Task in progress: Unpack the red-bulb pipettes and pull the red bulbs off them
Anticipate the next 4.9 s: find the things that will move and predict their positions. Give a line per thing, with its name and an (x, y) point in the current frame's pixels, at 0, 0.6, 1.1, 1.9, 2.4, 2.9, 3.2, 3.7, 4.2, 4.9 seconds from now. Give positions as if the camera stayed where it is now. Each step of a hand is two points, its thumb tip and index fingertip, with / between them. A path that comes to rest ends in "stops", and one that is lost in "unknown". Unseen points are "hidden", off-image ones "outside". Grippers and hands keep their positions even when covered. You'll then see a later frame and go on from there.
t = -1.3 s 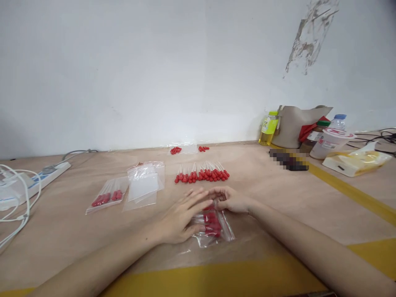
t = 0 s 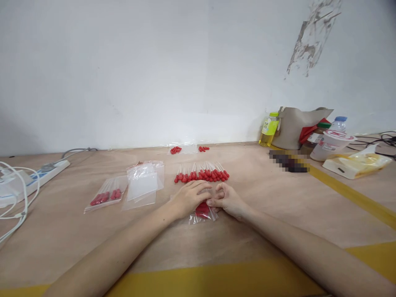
clear zip bag: (199, 211) (198, 211) (198, 215) (194, 207) (195, 204) stops
bunch of red-bulb pipettes: hidden hidden hidden hidden hidden (206, 197) (209, 196) (229, 181) (229, 159) (223, 171)
left hand: (208, 199)/(209, 199) (205, 197)/(207, 199) (208, 205)/(204, 210) (188, 217)/(192, 193) (191, 207)/(194, 195) (190, 206)/(192, 196) stops
right hand: (207, 203)/(217, 191) (212, 203)/(205, 207) (212, 207)/(214, 211) (207, 206)/(203, 201) (204, 212)/(203, 200) (213, 197)/(206, 195) (217, 196)/(212, 193) (239, 177)/(237, 174) (233, 164)/(230, 162) (225, 175)/(220, 168)

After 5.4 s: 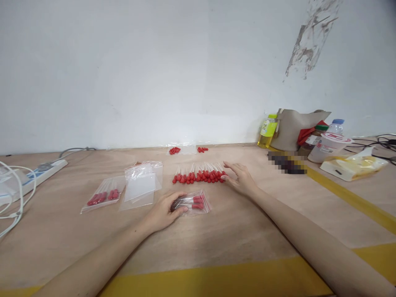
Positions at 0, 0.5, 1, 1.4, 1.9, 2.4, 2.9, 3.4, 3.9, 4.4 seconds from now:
bunch of red-bulb pipettes: hidden hidden (201, 204) (204, 197) (219, 186) (197, 160) (184, 173) hidden hidden hidden
red-bulb pipette: hidden hidden hidden (195, 211) (196, 208) (194, 206) (194, 206) (194, 206) (196, 206) (224, 165)
left hand: (186, 207)/(188, 195) (187, 218)/(192, 198) (187, 219)/(192, 198) (186, 218)/(193, 199) (185, 216)/(193, 200) (180, 196)/(182, 183) (187, 183)/(181, 169) (185, 181)/(182, 168) (189, 223)/(198, 202) (188, 231)/(201, 213)
right hand: (223, 178)/(223, 165) (203, 208)/(200, 199) (202, 217)/(204, 203) (208, 201)/(211, 195) (224, 177)/(222, 177) (198, 161)/(197, 160) (186, 175)/(181, 172) (213, 188)/(211, 187) (205, 209)/(205, 206) (232, 163)/(235, 161)

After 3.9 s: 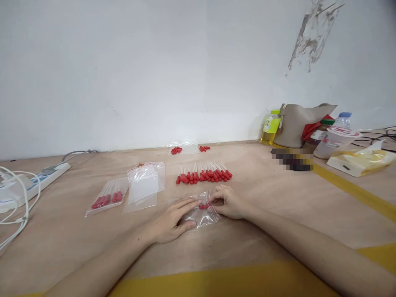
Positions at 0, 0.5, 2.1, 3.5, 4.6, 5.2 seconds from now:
clear zip bag: (198, 212) (199, 210) (189, 220) (146, 185) stops
clear zip bag: (109, 196) (109, 196) (109, 196) (118, 172) (197, 213) (194, 216)
red-bulb pipette: (201, 206) (228, 164) hidden hidden hidden hidden
left hand: (195, 224)/(203, 203) (194, 232)/(206, 214) (186, 206)/(182, 200) (125, 177)/(125, 179) unknown
right hand: (210, 209)/(210, 206) (237, 162)/(239, 160) (216, 228)/(205, 217) (217, 213)/(212, 208) (216, 214)/(216, 198) (209, 208)/(219, 194)

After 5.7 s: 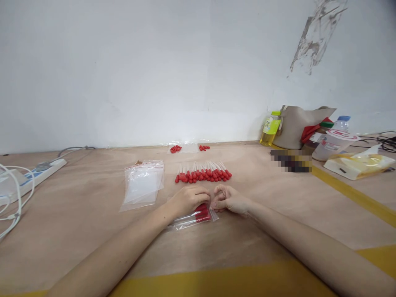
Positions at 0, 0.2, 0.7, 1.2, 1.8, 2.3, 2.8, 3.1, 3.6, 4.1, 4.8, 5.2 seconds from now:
clear zip bag: (194, 217) (194, 217) (193, 217) (192, 214) (191, 217) (193, 216) (195, 204) (196, 201) stops
bunch of red-bulb pipettes: hidden hidden hidden hidden hidden hidden (199, 204) (202, 201) (212, 200) (226, 187) (198, 164) (195, 168)
left hand: (208, 200)/(211, 203) (208, 200)/(209, 204) (209, 200)/(208, 204) (204, 196)/(204, 201) (206, 198)/(204, 202) (202, 200)/(207, 195) (194, 212)/(201, 194) (195, 209)/(202, 194) (194, 210)/(201, 194) (194, 211)/(201, 198) stops
right hand: (211, 207)/(216, 194) (213, 207)/(215, 194) (215, 206)/(215, 195) (212, 206)/(211, 205) (213, 204)/(212, 209) (215, 201)/(207, 201) (207, 215)/(204, 202) (209, 206)/(208, 203) (214, 207)/(211, 200) (232, 182)/(230, 180) (198, 167)/(196, 164) (194, 168)/(193, 166)

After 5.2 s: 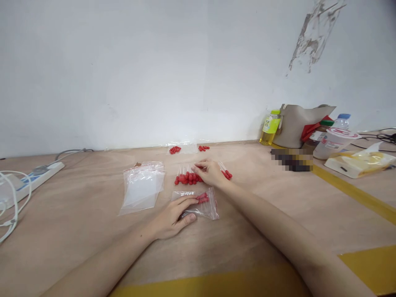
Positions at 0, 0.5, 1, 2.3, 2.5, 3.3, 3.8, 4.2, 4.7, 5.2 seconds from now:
clear zip bag: (197, 203) (198, 204) (199, 205) (198, 203) (199, 205) (193, 207) (148, 170) (142, 185) (136, 187) (136, 187)
bunch of red-bulb pipettes: (197, 199) (197, 199) (198, 200) (242, 163) (237, 159) hidden hidden hidden hidden hidden
left hand: (194, 217)/(202, 202) (195, 216)/(203, 202) (191, 206)/(196, 195) (194, 217)/(199, 201) (190, 206)/(193, 199) (183, 198)/(178, 192) (136, 174)/(136, 171) (150, 185)/(149, 176) (161, 185)/(159, 172) (182, 199)/(178, 181)
right hand: (194, 169)/(193, 167) (216, 172)/(210, 168) (215, 202)/(214, 201) (252, 163)/(248, 159) (244, 164)/(242, 158) (233, 167)/(231, 167) (236, 173)/(235, 175) (234, 174)/(234, 174) (230, 177)/(234, 169) (227, 195)/(233, 175)

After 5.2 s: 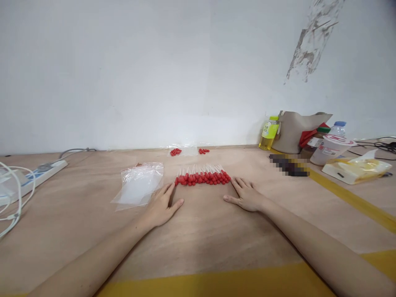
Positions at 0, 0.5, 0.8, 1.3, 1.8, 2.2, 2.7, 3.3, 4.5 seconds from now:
red pipette bulb: hidden (177, 180) (171, 175) (197, 197) (198, 200) (196, 204) (174, 187) (170, 189) hidden
clear pipette tube: hidden hidden (175, 167) (207, 196) (205, 200) (205, 204) (208, 191) (209, 195) (206, 192)
left hand: (182, 199)/(178, 182) (183, 179)/(183, 179) (172, 181)/(172, 180) (192, 200)/(195, 200) (197, 204)/(202, 197) (194, 202)/(194, 206) (172, 189)/(178, 184) (175, 192)/(172, 188) unknown

